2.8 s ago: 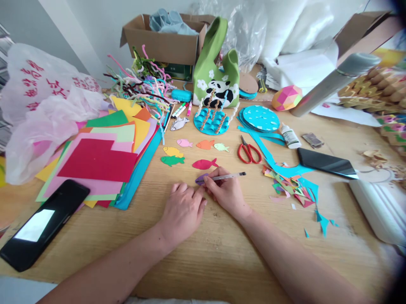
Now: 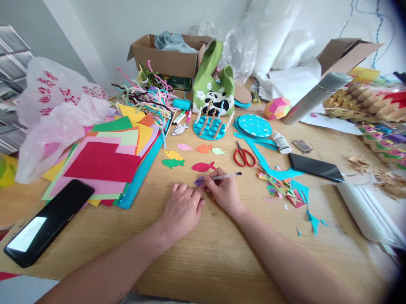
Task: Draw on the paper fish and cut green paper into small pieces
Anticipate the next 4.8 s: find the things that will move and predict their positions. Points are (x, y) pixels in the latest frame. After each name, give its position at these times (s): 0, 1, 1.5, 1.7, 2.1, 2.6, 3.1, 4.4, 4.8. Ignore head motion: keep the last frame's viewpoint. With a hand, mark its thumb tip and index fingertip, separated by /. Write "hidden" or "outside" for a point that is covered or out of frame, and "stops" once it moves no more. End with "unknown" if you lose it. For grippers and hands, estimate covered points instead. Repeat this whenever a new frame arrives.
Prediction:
clear pen with black end: (221, 177) (221, 177) (220, 177) (221, 176) (221, 177) (222, 176) (222, 176) (237, 179) (231, 180)
right hand: (205, 177)/(208, 181) (205, 177)/(208, 181) (204, 178)/(208, 181) (205, 177)/(209, 181) (205, 177)/(208, 181) (204, 177)/(207, 181) (205, 177)/(208, 181) (224, 170)/(221, 169) (219, 170)/(217, 169)

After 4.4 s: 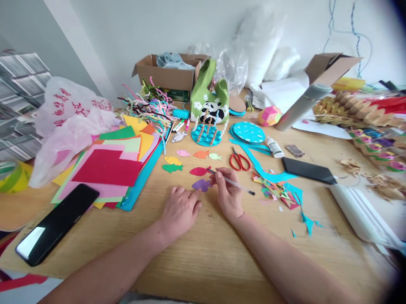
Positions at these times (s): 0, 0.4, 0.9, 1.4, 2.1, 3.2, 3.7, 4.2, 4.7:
clear pen with black end: (231, 182) (226, 182) (224, 189) (212, 183) (221, 175) (216, 178) (215, 183) (220, 175) (216, 176)
purple paper fish: (201, 185) (201, 185) (201, 185) (195, 183) (196, 170) (191, 170) stops
red paper fish: (199, 171) (199, 171) (199, 171) (199, 171) (211, 177) (208, 166) (207, 170) stops
left hand: (200, 203)/(201, 193) (200, 202)/(202, 193) (196, 196)/(197, 190) (193, 194)/(193, 190) (198, 185)/(196, 180) (194, 186)/(191, 176) (191, 183)/(188, 170) stops
right hand: (218, 173)/(216, 172) (215, 174)/(213, 173) (217, 178)/(211, 176) (209, 179)/(203, 174) (222, 172)/(218, 174) (211, 175)/(207, 169) (209, 176)/(203, 169) (216, 167)/(211, 165) (213, 170)/(207, 169)

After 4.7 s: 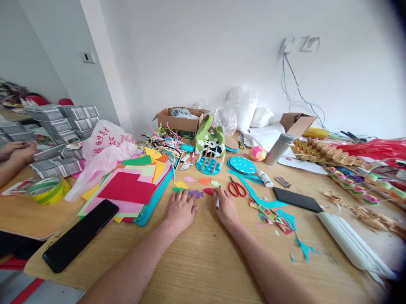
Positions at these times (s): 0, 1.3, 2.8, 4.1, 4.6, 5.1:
clear pen with black end: (218, 199) (208, 199) (196, 200) (203, 201) (214, 189) (221, 211)
purple paper fish: (196, 194) (196, 194) (182, 190) (180, 186) stops
red paper fish: (209, 191) (209, 191) (209, 191) (209, 191) (213, 189) (214, 202)
dark green paper fish: (178, 190) (178, 190) (181, 196) (189, 196) (194, 193) (194, 193)
yellow paper fish: (181, 184) (193, 185) stops
left hand: (197, 206)/(195, 196) (191, 200)/(191, 189) (194, 208)/(193, 206) (186, 194)/(184, 193) (193, 198)/(192, 194) (203, 209)/(205, 203)
right hand: (215, 194)/(210, 193) (202, 192)/(197, 191) (191, 196)/(184, 193) (198, 195)/(194, 197) (210, 186)/(206, 186) (219, 208)/(215, 209)

